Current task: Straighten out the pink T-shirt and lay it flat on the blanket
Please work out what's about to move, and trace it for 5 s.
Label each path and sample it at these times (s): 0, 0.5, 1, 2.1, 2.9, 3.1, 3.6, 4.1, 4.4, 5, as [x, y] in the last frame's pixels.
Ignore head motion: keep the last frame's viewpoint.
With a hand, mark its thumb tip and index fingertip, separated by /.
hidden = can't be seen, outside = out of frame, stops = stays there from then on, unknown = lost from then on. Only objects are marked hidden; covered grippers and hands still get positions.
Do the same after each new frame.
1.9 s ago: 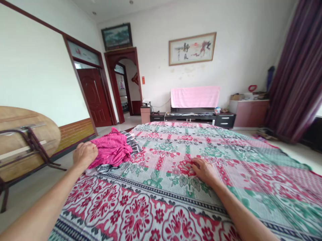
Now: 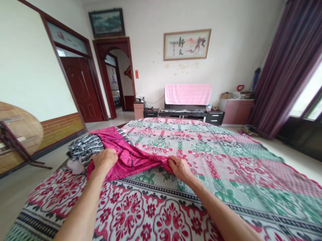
pink T-shirt: [127, 158] [152, 162] stops
left hand: [115, 155]/[117, 158] [134, 162]/[134, 168] [138, 156]/[141, 156] [144, 158]/[147, 159] [145, 158]/[148, 158] [144, 159]/[146, 156] [143, 158]/[146, 157] [146, 160]/[146, 164] stops
right hand: [170, 160]/[166, 164] [206, 152]/[202, 151] [205, 151]/[203, 145] [205, 156]/[202, 154] [197, 155]/[195, 156] [196, 158]/[194, 156] [205, 156]/[202, 155] [203, 156]/[201, 155] [204, 156]/[202, 154] [209, 154]/[206, 153]

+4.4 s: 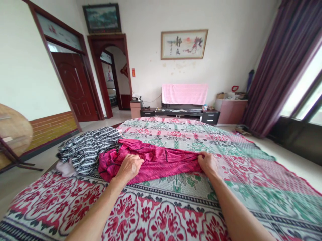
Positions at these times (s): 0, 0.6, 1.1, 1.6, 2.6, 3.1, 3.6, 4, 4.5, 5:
pink T-shirt: [150, 163] [150, 163] [153, 164] [157, 161] [159, 164] [167, 165] [170, 166] [168, 166] [174, 166] [172, 162]
left hand: [141, 161]/[142, 166] [141, 162]/[141, 167] [142, 161]/[143, 166] [133, 159]/[134, 163] [121, 160]/[121, 156] [122, 157]/[124, 160] [136, 157]/[134, 154] [145, 159]/[146, 158] [170, 155]/[170, 152] [158, 139]/[157, 135]
right hand: [200, 155]/[198, 154] [204, 154]/[201, 152] [208, 153]/[206, 152] [224, 155]/[222, 152] [172, 148]/[170, 148] [215, 150]/[213, 148] [210, 148]/[207, 146] [212, 150]/[210, 148] [215, 151]/[211, 149] [210, 149]/[205, 147]

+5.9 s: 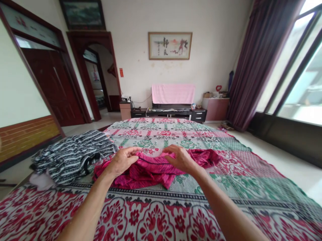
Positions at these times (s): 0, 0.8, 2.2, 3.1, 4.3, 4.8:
pink T-shirt: [153, 169] [150, 168] [153, 166] [157, 170] [162, 175] [160, 173]
left hand: [139, 157]/[142, 150] [132, 158]/[134, 154] [99, 156]/[99, 158] [105, 156]/[107, 151] [136, 164]/[145, 161] [135, 163]/[140, 162]
right hand: [167, 156]/[162, 153] [159, 157]/[160, 163] [195, 154]/[198, 157] [188, 158]/[190, 161] [175, 155]/[175, 159] [184, 150]/[184, 153]

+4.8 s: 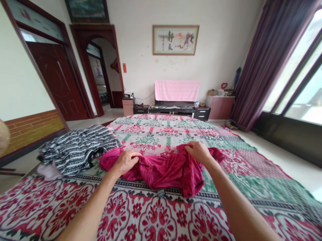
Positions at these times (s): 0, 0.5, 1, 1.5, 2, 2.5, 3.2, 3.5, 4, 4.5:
pink T-shirt: [163, 169] [160, 162] [158, 163] [158, 163] [158, 161] [157, 155] [157, 158] [158, 157] [163, 160] [163, 159]
left hand: [138, 158]/[143, 158] [119, 152]/[123, 151] [132, 152]/[131, 151] [125, 150]/[125, 151] [126, 149]/[128, 151] [123, 142]/[125, 140] [124, 143]/[126, 146] [124, 143]/[126, 142] [137, 154]/[136, 156] [154, 172]/[159, 168]
right hand: [187, 147]/[187, 150] [194, 143]/[192, 142] [181, 172]/[173, 167] [186, 173]/[179, 171] [182, 142]/[181, 145] [188, 136]/[188, 138] [185, 142]/[186, 145] [185, 140]/[187, 144] [203, 138]/[204, 135] [195, 147]/[203, 157]

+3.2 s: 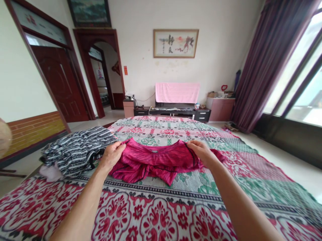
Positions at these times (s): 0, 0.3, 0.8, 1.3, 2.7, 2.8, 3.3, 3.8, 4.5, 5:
pink T-shirt: [158, 159] [158, 159] [163, 162] [163, 161] [164, 164] [163, 164] [162, 162] [159, 160] [161, 161] [161, 156]
left hand: [126, 145]/[127, 148] [125, 144]/[127, 143] [138, 155]/[137, 158] [155, 173]/[160, 170] [143, 169]/[152, 162] [143, 175]/[154, 168] [126, 146]/[129, 145] [103, 146]/[103, 142] [149, 186]/[152, 185] [124, 150]/[122, 152]
right hand: [186, 144]/[187, 147] [186, 142]/[187, 146] [203, 139]/[205, 137] [196, 149]/[204, 158] [192, 153]/[188, 149] [192, 157]/[188, 152] [205, 140]/[200, 137] [226, 139]/[224, 135] [216, 142]/[213, 139] [211, 146]/[207, 144]

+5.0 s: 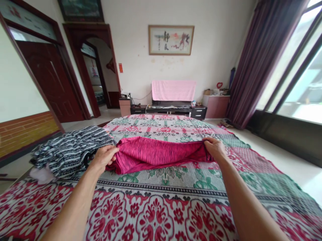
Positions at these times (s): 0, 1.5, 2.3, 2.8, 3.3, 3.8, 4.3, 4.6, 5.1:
pink T-shirt: [157, 153] [163, 117] [160, 135] [155, 159] [154, 160] [153, 160] [152, 161] [152, 161] [159, 159]
left hand: [119, 149]/[117, 151] [77, 72]/[77, 68] [90, 105]/[88, 99] [103, 152]/[105, 149] [101, 159]/[105, 155] [105, 168]/[108, 167] [99, 174]/[93, 178] [100, 182]/[100, 183] [102, 149]/[99, 151]
right hand: [206, 142]/[202, 140] [254, 72]/[240, 64] [222, 107]/[214, 108] [207, 149]/[209, 154] [193, 154]/[198, 158] [209, 149]/[212, 154] [210, 149]/[211, 152] [212, 149]/[212, 151] [206, 164]/[203, 161]

